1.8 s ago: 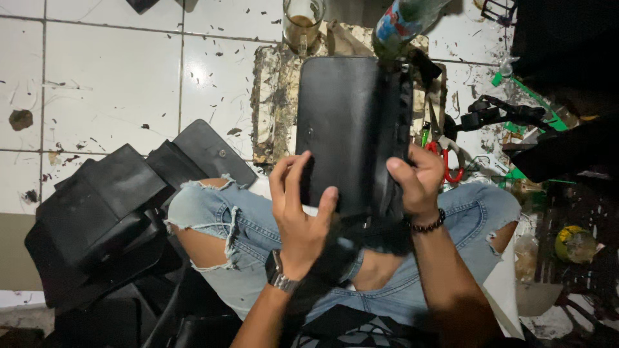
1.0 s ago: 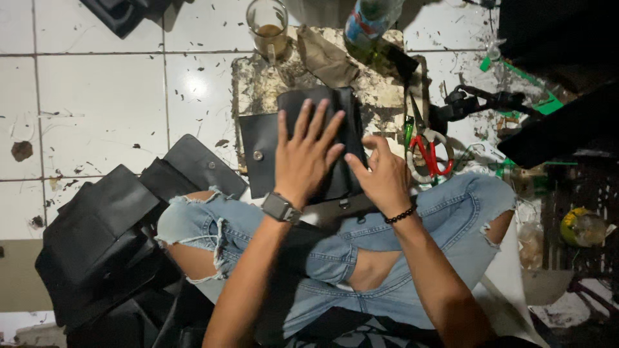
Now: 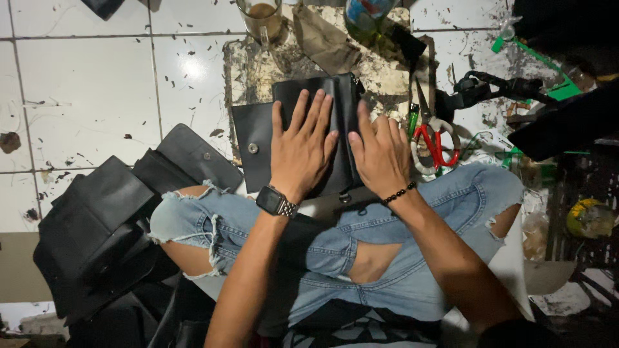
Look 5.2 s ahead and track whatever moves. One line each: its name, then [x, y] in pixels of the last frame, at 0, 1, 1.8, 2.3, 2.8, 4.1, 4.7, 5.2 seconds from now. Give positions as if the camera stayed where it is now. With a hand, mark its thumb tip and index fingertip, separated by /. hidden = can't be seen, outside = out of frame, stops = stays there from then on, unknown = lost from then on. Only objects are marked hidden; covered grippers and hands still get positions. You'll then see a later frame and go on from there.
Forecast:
small grey rubber eraser piece: hidden [355, 122] [344, 128] [346, 126] [347, 135] [335, 91] hidden hidden
right hand: [351, 132]/[358, 103] [352, 127]/[355, 116] [349, 130]/[342, 124] [345, 132]/[341, 119] [348, 140]/[344, 128] [336, 91]/[334, 83] [348, 165]/[341, 155] [350, 176]/[343, 165]

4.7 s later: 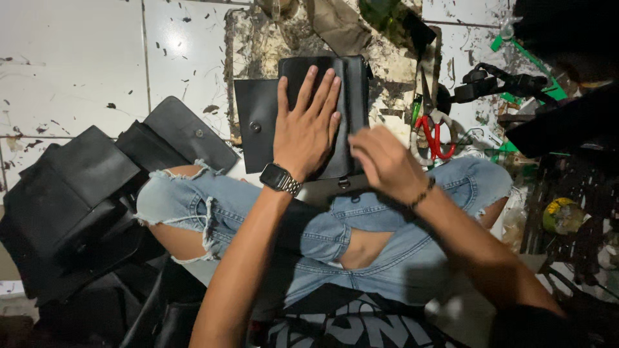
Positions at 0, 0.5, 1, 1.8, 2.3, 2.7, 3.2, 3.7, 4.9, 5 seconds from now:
right hand: [353, 149]/[346, 139] [354, 161]/[348, 149] [354, 162]/[343, 155] [347, 72]/[343, 63] [343, 88]/[341, 79] [354, 160]/[348, 153] [354, 154]/[348, 146] [356, 139]/[346, 128] [372, 170]/[345, 156] [367, 164]/[344, 151]

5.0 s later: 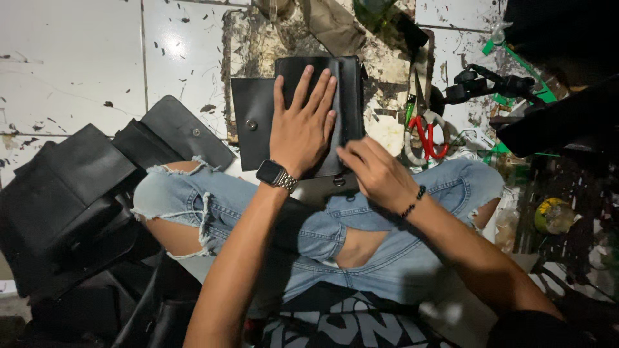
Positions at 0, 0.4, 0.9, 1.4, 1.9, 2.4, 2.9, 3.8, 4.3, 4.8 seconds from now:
right hand: [360, 161]/[338, 148] [352, 169]/[342, 160] [349, 155]/[341, 145] [343, 143]/[340, 136] [344, 132]/[338, 123] [344, 114]/[338, 106] [346, 108]/[338, 100] [345, 96]/[340, 89] [346, 91]/[339, 85] [354, 64]/[348, 58]

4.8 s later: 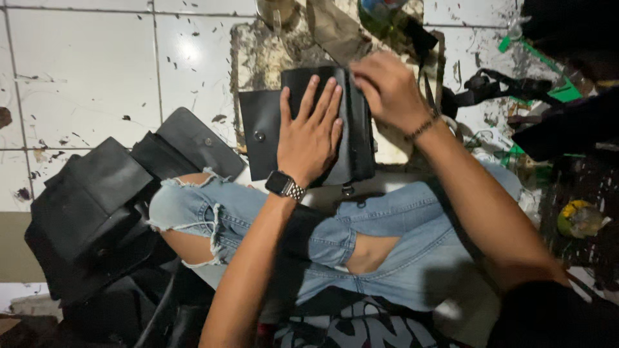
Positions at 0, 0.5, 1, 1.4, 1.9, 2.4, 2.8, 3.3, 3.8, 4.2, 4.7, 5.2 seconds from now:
right hand: [358, 74]/[352, 68] [350, 69]/[345, 60] [347, 69]/[341, 63] [346, 74]/[342, 66] [345, 75]/[340, 66] [352, 100]/[346, 76] [354, 101]/[347, 77] [359, 111]/[348, 92] [360, 87]/[352, 72] [357, 78]/[343, 72] [353, 67]/[347, 58] [352, 74]/[345, 69]

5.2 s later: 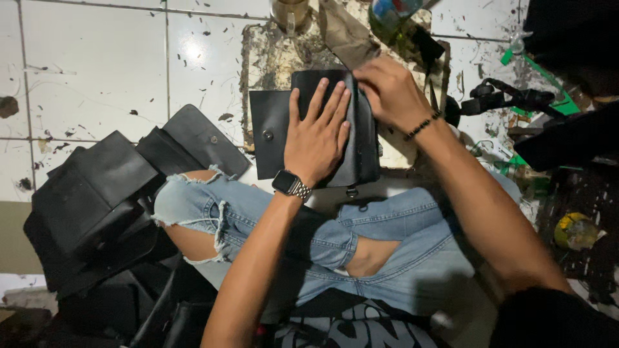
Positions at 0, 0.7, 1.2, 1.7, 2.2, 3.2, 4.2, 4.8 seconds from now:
small grey rubber eraser piece: hidden hidden [358, 96] hidden hidden hidden [359, 128] [363, 117]
right hand: [362, 80]/[355, 75] [361, 76]/[355, 70] [361, 98]/[355, 90] [369, 84]/[361, 78] [361, 77]/[360, 69] [360, 103]/[353, 95] [363, 134]/[357, 127] [370, 115]/[367, 110]

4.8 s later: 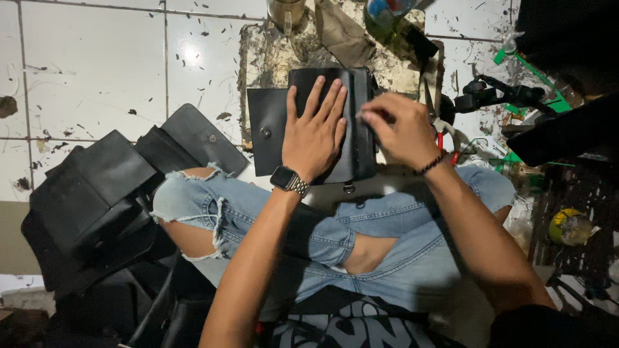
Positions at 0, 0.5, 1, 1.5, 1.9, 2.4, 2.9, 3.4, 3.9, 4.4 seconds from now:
small grey rubber eraser piece: [359, 115] [356, 126] [356, 140] [357, 147] [356, 148] [359, 158] [360, 140] [356, 128] [354, 133] [356, 153]
right hand: [365, 112]/[362, 108] [359, 120]/[359, 121] [358, 136]/[358, 135] [357, 141]/[359, 142] [358, 146]/[361, 147] [361, 153]/[361, 154] [366, 135]/[364, 136] [358, 122]/[358, 122] [357, 128]/[355, 130] [358, 150]/[359, 149]

